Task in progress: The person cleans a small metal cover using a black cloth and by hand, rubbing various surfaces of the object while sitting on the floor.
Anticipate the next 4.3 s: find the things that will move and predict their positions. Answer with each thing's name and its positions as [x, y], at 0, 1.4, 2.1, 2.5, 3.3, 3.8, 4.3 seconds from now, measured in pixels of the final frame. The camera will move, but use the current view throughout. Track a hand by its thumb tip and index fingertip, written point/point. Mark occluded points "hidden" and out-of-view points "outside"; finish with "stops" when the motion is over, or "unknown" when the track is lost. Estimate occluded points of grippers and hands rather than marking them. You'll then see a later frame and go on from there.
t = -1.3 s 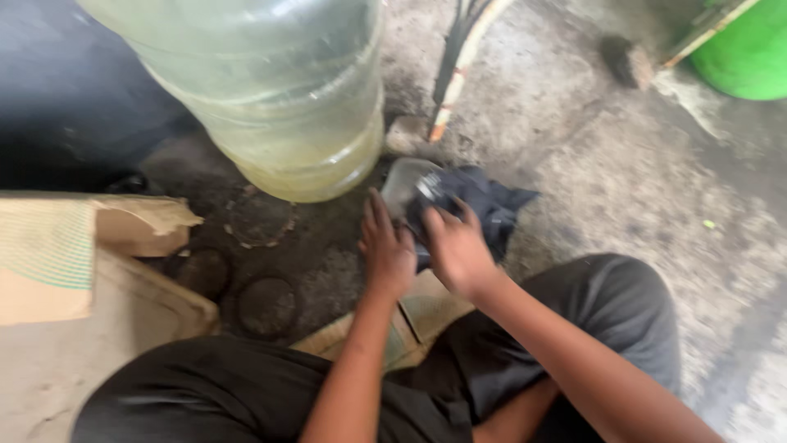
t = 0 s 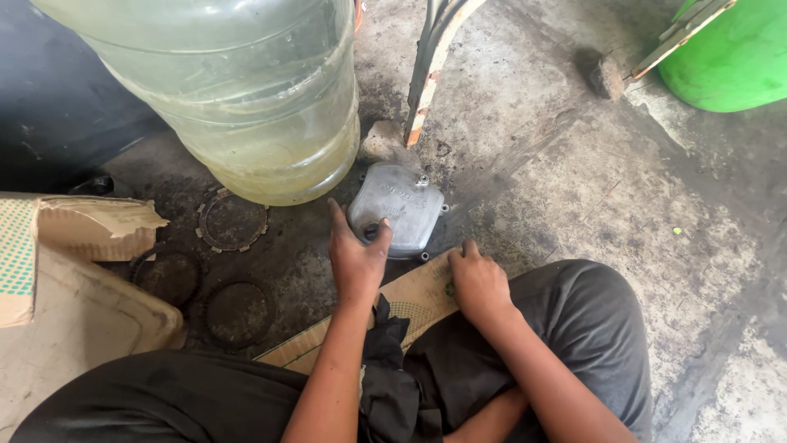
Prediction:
small gray metal cover: [397, 209] [388, 211] [402, 238] [402, 234] stops
left hand: [387, 223]/[329, 199] [356, 197]/[334, 190] [370, 195]/[364, 191] [369, 193]/[363, 186] [364, 195]/[361, 186] [369, 192]/[366, 186] [368, 189]/[365, 182]
right hand: [465, 277]/[458, 260] [475, 229]/[464, 230] [432, 240]/[442, 241] [430, 253]/[450, 252] [430, 232]/[444, 237] [436, 207]/[453, 210] [433, 234]/[454, 242]

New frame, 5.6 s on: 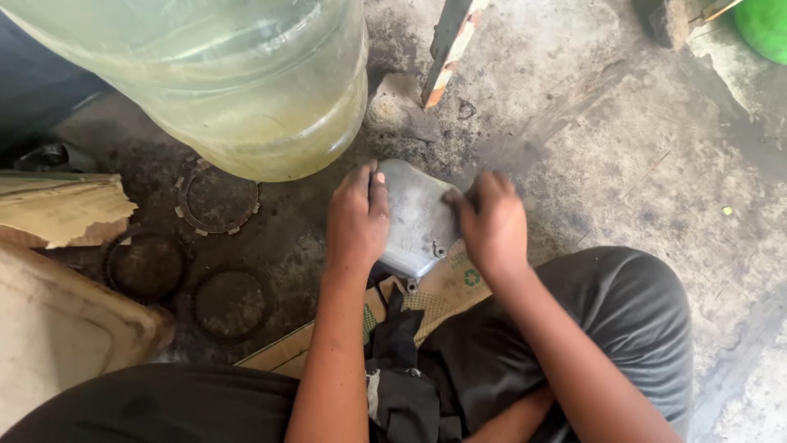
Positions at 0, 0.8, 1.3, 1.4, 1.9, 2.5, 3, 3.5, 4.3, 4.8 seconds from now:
right hand: [450, 195]/[477, 205] [445, 221]/[469, 234] [448, 231]/[467, 237] [449, 202]/[471, 214] [440, 237]/[458, 244] [445, 199]/[467, 222] [437, 221]/[459, 235] [438, 234]/[458, 249] [438, 233]/[464, 247] [438, 199]/[461, 221]

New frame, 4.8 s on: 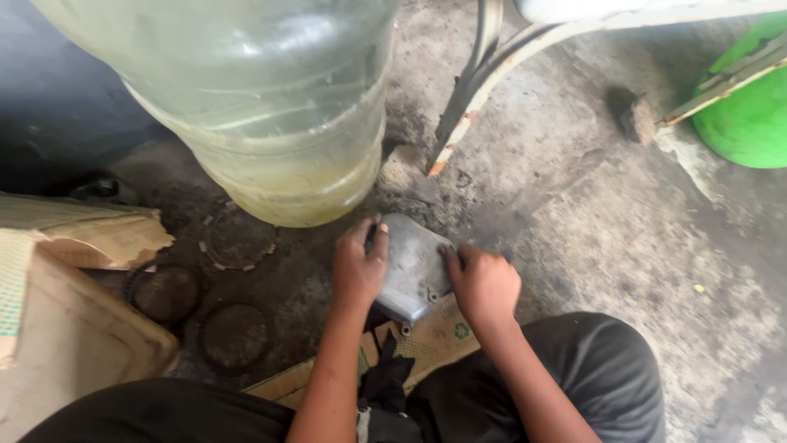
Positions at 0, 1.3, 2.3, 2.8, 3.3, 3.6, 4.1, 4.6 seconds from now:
right hand: [445, 250]/[464, 270] [441, 254]/[463, 272] [446, 259]/[466, 283] [446, 240]/[469, 262] [447, 268]/[470, 290] [451, 245]/[475, 262] [444, 277]/[464, 286] [454, 241]/[475, 258]

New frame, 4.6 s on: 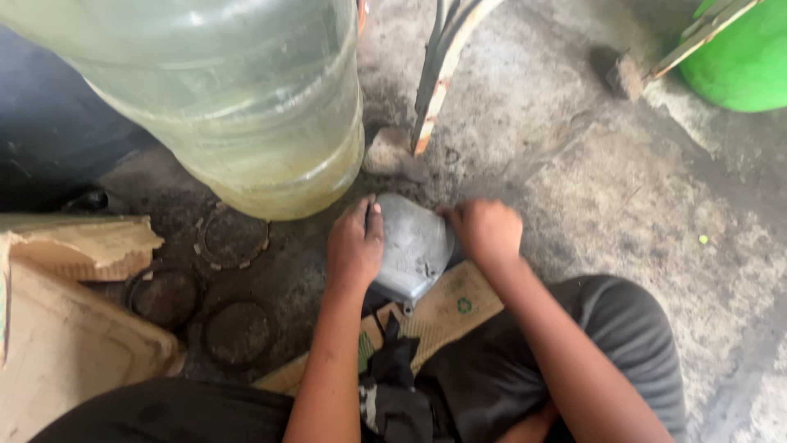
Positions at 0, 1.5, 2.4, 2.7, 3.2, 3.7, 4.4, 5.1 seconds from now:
right hand: [440, 219]/[463, 234] [434, 240]/[460, 253] [431, 232]/[455, 244] [427, 238]/[452, 251] [431, 254]/[455, 267] [440, 235]/[464, 249] [440, 229]/[463, 236] [439, 229]/[464, 244]

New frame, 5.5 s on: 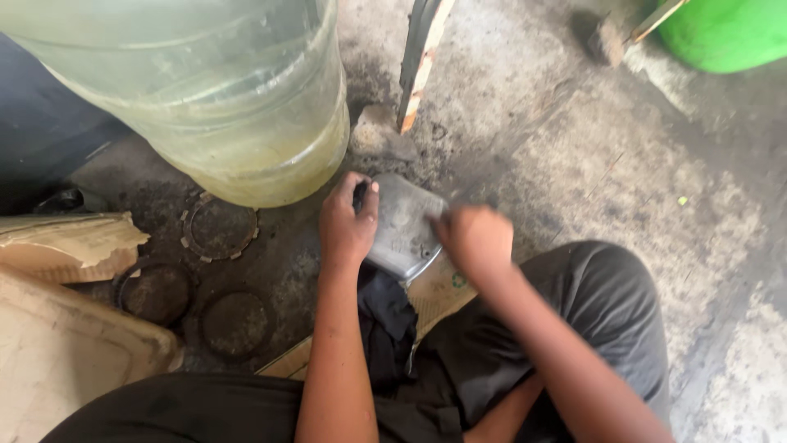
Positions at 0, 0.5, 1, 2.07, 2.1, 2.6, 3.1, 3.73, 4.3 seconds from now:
left hand: [373, 185]/[367, 185] [375, 200]/[372, 191] [390, 205]/[370, 197] [380, 194]/[363, 178] [378, 195]/[364, 181] [374, 191]/[364, 176] stops
right hand: [429, 219]/[452, 233] [474, 187]/[477, 205] [476, 193]/[464, 202] [431, 202]/[450, 211] [431, 196]/[450, 207] [428, 200]/[445, 213] [418, 224]/[440, 236] [419, 217]/[441, 233] [429, 197]/[451, 213]

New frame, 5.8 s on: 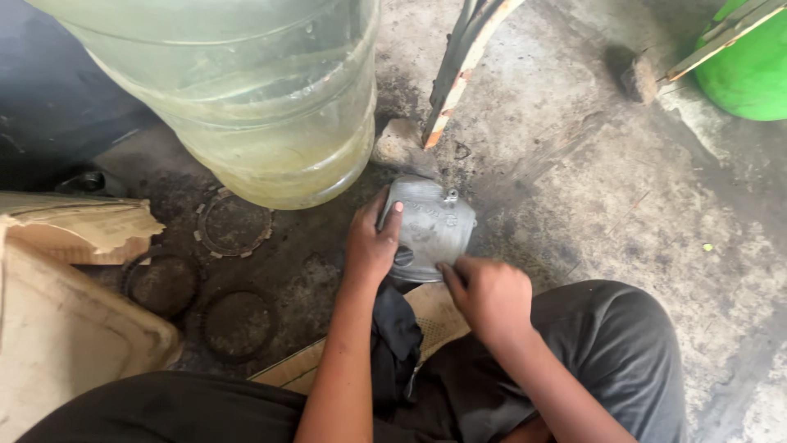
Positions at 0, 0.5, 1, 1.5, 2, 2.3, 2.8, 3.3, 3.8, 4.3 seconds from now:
right hand: [441, 265]/[462, 277] [448, 248]/[473, 266] [451, 240]/[471, 255] [447, 258]/[469, 271] [456, 244]/[477, 261] [448, 231]/[470, 247] [445, 230]/[467, 246] [437, 258]/[459, 269] [439, 240]/[458, 252] [439, 240]/[461, 259]

